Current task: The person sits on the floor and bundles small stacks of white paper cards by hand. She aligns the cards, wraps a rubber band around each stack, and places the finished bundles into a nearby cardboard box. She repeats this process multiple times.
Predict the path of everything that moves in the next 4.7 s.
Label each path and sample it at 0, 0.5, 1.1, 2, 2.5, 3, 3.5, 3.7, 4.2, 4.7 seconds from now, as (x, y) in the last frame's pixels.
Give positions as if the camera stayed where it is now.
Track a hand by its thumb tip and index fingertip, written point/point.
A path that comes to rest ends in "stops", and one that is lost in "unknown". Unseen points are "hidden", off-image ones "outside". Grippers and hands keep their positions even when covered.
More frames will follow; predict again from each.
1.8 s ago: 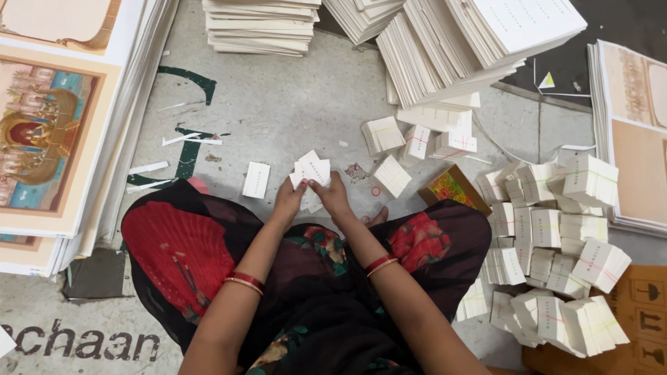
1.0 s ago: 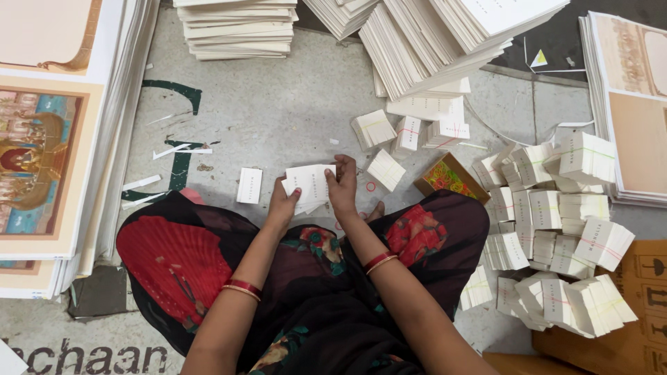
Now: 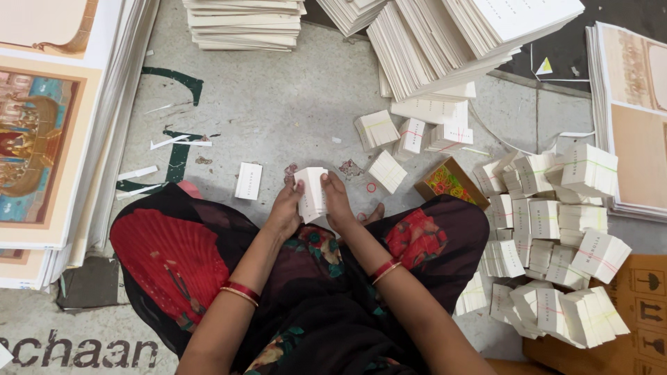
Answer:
small stack of loose white cards: (312, 193) (296, 187) (312, 194) (329, 170) (328, 176) (300, 188) (301, 180) (308, 181) (304, 190) (302, 186)
thin stack of loose white cards: (248, 180) (248, 180) (248, 180) (248, 180) (248, 180) (248, 180) (248, 180) (248, 180) (249, 180) (285, 180)
left hand: (302, 182)/(307, 176) (299, 191)/(287, 190) (300, 188)/(302, 181) (322, 158)/(328, 154) (290, 162)/(296, 157) (283, 182)/(298, 187) (284, 182)/(288, 170) (304, 180)/(297, 164) (258, 182)/(228, 168) (290, 178)/(286, 170)
right hand: (324, 172)/(313, 174) (306, 186)/(313, 174) (335, 170)/(321, 173) (327, 172)/(331, 156) (322, 172)/(330, 156) (304, 198)/(311, 182) (296, 187)/(297, 172) (302, 186)/(301, 174) stops

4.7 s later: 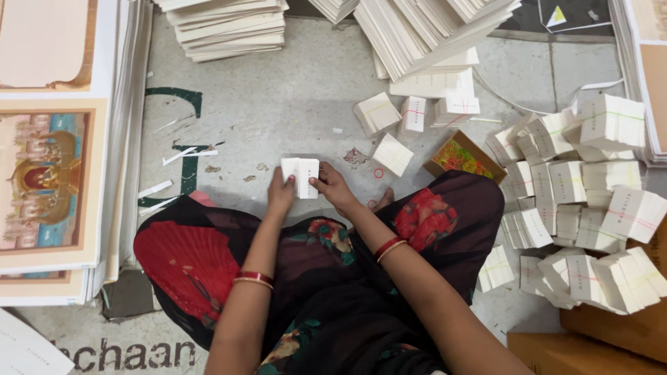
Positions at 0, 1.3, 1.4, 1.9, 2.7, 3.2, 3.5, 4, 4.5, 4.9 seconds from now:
small stack of loose white cards: (306, 178) (315, 178) (315, 178) (316, 180) (313, 171) (301, 181) (279, 171) (246, 148) (282, 174) (270, 168)
left hand: (295, 172)/(290, 165) (309, 164)/(315, 157) (310, 166)/(316, 158) (309, 165)/(319, 162) (317, 176)/(313, 163) (300, 178)/(301, 168) (274, 169)/(278, 161) (239, 137)/(237, 133) (291, 166)/(286, 163) (279, 166)/(264, 158)
right hand: (305, 176)/(304, 163) (310, 186)/(312, 169) (310, 186)/(312, 169) (311, 187)/(312, 167) (312, 184)/(319, 170) (393, 132)/(389, 130) (367, 168)/(370, 166) (383, 119)/(388, 112) (480, 97)/(475, 100) (434, 98)/(435, 93)

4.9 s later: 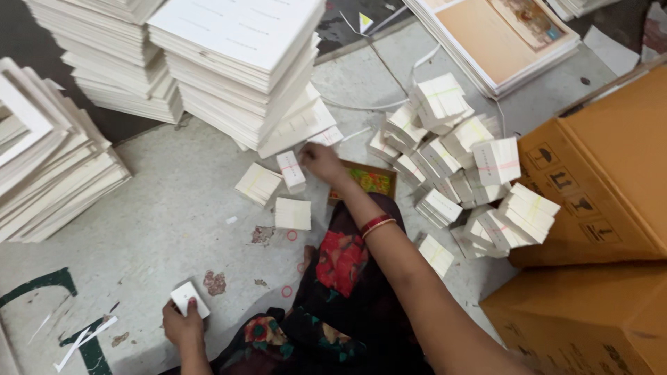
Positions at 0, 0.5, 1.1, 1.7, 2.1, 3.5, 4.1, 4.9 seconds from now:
small stack of loose white cards: (190, 300) (184, 309) (173, 317) (185, 306) (179, 304) stops
card bundle with yellow band: (293, 215) (292, 216) (476, 264) (484, 283) (484, 283) (484, 283) (484, 283) hidden
card bundle with yellow band: (258, 184) (258, 184) (258, 184) (252, 180) (252, 187) (471, 277) hidden hidden
card bundle with red band: (291, 170) (291, 170) (291, 170) (291, 170) (291, 170) (293, 156) (457, 239) (515, 262)
left hand: (194, 297)/(174, 299) (190, 302)/(166, 306) (178, 298)/(158, 297) (191, 324)/(164, 322) (189, 314)/(164, 310) (202, 313)/(178, 307) (183, 320)/(157, 313) (197, 315)/(176, 312)
right hand: (300, 156)/(299, 151) (275, 216)/(273, 202) (430, 242)/(445, 204) (249, 199)/(253, 158) (244, 211)/(246, 177) (285, 171)/(304, 144) (462, 254)/(473, 232) (322, 131)/(343, 117)

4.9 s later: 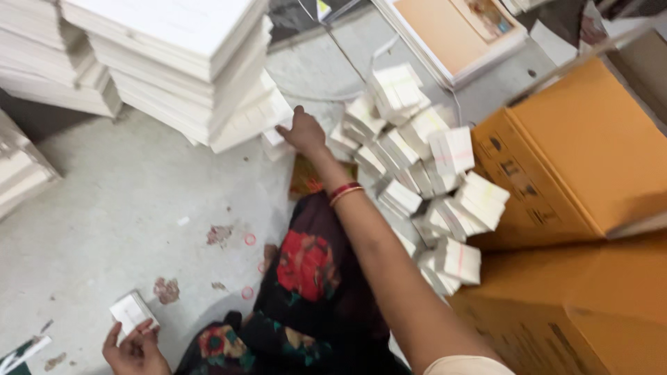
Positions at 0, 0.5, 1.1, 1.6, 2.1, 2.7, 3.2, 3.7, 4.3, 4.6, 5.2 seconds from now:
small stack of loose white cards: (133, 312) (133, 312) (133, 312) (133, 312) (121, 308) (102, 322) (111, 326) stops
card bundle with red band: (277, 140) (293, 117) (404, 259) (414, 247) (422, 237) stops
stack of large white printed sheets: (167, 21) (167, 21) (167, 21) (167, 21) (167, 21) (167, 21) outside outside (185, 3) outside outside
left hand: (145, 328)/(120, 327) (146, 307)/(120, 301) (138, 351)/(113, 343) (89, 361)/(46, 365) (139, 307)/(83, 320) (125, 315)/(66, 337) (196, 17)/(158, 60) (212, 10)/(185, 26) (134, 31)/(134, 31) (123, 19)/(128, 22) (136, 65)/(135, 41)
right hand: (273, 128)/(295, 113) (275, 135)/(291, 109) (412, 284)/(420, 251) (304, 222)/(303, 193) (256, 261)/(252, 244) (247, 189)/(250, 172) (291, 129)/(291, 121) (289, 132)/(286, 128) (305, 39)/(289, 44) outside outside

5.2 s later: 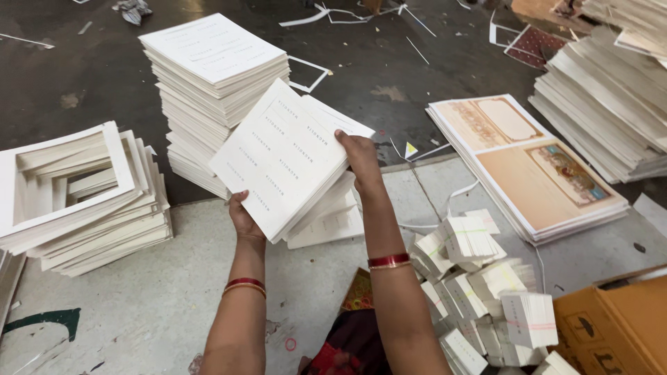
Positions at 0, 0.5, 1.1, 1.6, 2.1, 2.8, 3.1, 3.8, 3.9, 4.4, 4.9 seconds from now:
stack of large white printed sheets: (277, 158) (223, 260) (190, 344) (174, 362) (172, 367) (172, 368) (167, 368) (183, 356) (184, 352) (178, 343) (174, 338)
left hand: (246, 194)/(253, 174) (174, 294)/(192, 265) outside/(149, 350) outside/(99, 351) outside/(90, 354) outside/(94, 353) outside/(93, 349) (104, 370)/(109, 347) (106, 366)/(111, 344) (113, 347)/(116, 324) outside/(83, 322)
right hand: (339, 133)/(334, 145) (278, 260)/(275, 226) (232, 353)/(230, 321) (216, 370)/(226, 310) (239, 347)/(235, 303) (231, 335)/(229, 306) (234, 328)/(227, 307) (267, 311)/(246, 289) (267, 309)/(249, 284) (143, 361)/(154, 299) (138, 366)/(155, 302)

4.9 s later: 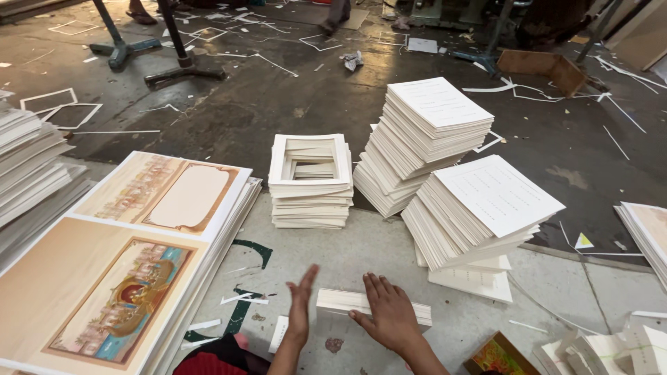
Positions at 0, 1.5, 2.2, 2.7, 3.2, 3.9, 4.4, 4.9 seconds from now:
stack of large white printed sheets: (373, 307) (371, 309) (371, 317) (374, 315) (370, 315) (365, 321) (357, 330) (355, 357)
left hand: (290, 282)/(316, 267) (360, 289)/(351, 281) (354, 294)/(349, 288) (359, 295)/(349, 288) (297, 305)/(319, 278) (327, 334)/(323, 311) (324, 333)/(318, 324) (325, 355)/(313, 348)
right hand: (352, 312)/(369, 275) (383, 288)/(394, 276) (472, 318)/(451, 296) (437, 317)/(420, 295) (429, 313)/(411, 299) (400, 344)/(405, 318) (392, 337)/(394, 327) (380, 359)/(396, 363)

